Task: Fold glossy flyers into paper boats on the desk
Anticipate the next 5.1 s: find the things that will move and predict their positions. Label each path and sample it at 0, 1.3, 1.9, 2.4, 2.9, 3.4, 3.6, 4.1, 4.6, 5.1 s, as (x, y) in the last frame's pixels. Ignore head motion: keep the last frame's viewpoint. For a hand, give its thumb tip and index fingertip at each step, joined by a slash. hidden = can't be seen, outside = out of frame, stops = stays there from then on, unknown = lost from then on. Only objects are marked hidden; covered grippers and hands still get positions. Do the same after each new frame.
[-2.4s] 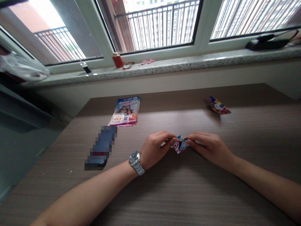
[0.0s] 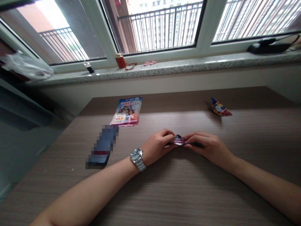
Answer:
left hand: (177, 146)/(177, 143) (177, 145)/(178, 142) (176, 140)/(178, 137) (181, 152)/(185, 139) (182, 152)/(183, 136) (181, 155)/(183, 137) (182, 157)/(182, 136) (180, 154)/(181, 136) (181, 154)/(182, 136) (178, 156)/(177, 138)
right hand: (187, 146)/(185, 145) (185, 145)/(183, 144) (185, 141)/(181, 140) (187, 136)/(183, 135) (183, 148)/(178, 131) (182, 153)/(179, 130) (182, 153)/(179, 131) (187, 147)/(185, 128) (181, 151)/(178, 129) (181, 152)/(178, 130)

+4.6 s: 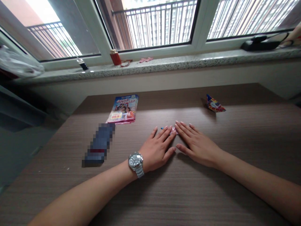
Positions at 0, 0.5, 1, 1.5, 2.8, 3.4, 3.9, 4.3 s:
pink and blue paper boat: (174, 131) (172, 131) (175, 131) (176, 135) (176, 131) (181, 130) (179, 132) (179, 133)
left hand: (177, 149)/(178, 133) (174, 151)/(173, 134) (174, 148)/(174, 133) (172, 143)/(173, 135) (168, 135)/(173, 130) (177, 141)/(181, 133) (176, 140)/(181, 131) (175, 140)/(180, 132)
right hand: (177, 147)/(174, 126) (177, 148)/(174, 126) (183, 143)/(180, 125) (183, 139)/(177, 134) (184, 138)/(182, 138) (182, 137)/(180, 136) (183, 138)/(181, 137) (180, 139)/(181, 132)

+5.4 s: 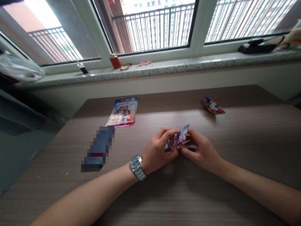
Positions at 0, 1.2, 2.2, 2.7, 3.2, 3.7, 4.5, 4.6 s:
left hand: (174, 146)/(180, 133) (174, 150)/(181, 132) (171, 147)/(177, 128) (175, 147)/(179, 131) (171, 142)/(174, 141) (169, 140)/(170, 139) stops
right hand: (181, 147)/(179, 139) (181, 150)/(178, 139) (183, 146)/(180, 135) (185, 145)/(182, 135) (187, 145)/(182, 136) (187, 141)/(182, 137) (188, 139)/(185, 137) (188, 138)/(185, 136)

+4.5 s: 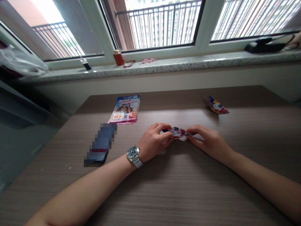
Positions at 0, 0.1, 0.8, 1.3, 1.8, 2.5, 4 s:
pink and blue paper boat: (177, 133) (177, 133) (183, 127) (199, 114) (225, 99) (219, 104) (209, 108)
left hand: (172, 139)/(173, 138) (172, 139)/(173, 137) (168, 133)/(171, 124) (171, 139)/(173, 134) (171, 138)/(173, 136) stops
right hand: (190, 137)/(187, 135) (190, 137)/(187, 134) (195, 131)/(193, 126) (211, 118)/(211, 113) (235, 107)/(237, 102) (222, 112)/(223, 104) (214, 117)/(211, 114)

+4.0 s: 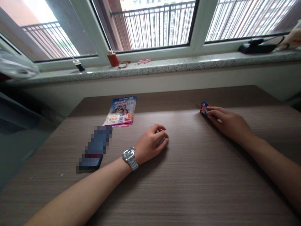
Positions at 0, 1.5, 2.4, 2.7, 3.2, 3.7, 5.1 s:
glossy flyer with white back: (121, 110) (121, 110) (121, 110) (121, 111) (121, 112) (142, 116) (167, 126)
left hand: (167, 141)/(169, 140) (167, 141)/(169, 140) (158, 132)/(153, 119) (155, 129)/(147, 116) (154, 128)/(148, 116) (165, 139)/(166, 127) (168, 142)/(166, 128)
right hand: (210, 118)/(206, 115) (180, 134)/(185, 136) (180, 136)/(186, 138) (180, 136)/(186, 138) (180, 136)/(186, 138) (180, 136)/(186, 138) (181, 135)/(181, 133)

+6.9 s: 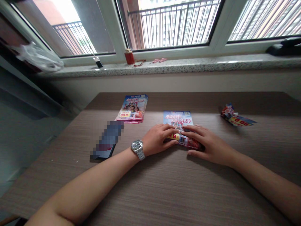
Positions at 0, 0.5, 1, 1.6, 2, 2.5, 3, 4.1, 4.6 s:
glossy flyer with white back: (179, 129) (181, 130) (183, 134) (182, 135) (182, 135) (182, 137) (182, 138) (184, 141) (184, 141)
left hand: (178, 143)/(181, 133) (178, 142)/(180, 132) (174, 136)/(176, 131) (174, 138)/(175, 123) (174, 138)/(176, 125) (174, 137)/(176, 126) (174, 138)/(177, 125) (171, 131)/(176, 128) (172, 133)/(175, 127)
right hand: (189, 152)/(182, 134) (197, 140)/(193, 140) (196, 137)/(195, 132) (192, 137)/(189, 126) (193, 134)/(190, 128) (191, 138)/(188, 125) (191, 138)/(187, 126) (193, 137)/(191, 131) (195, 136)/(192, 130)

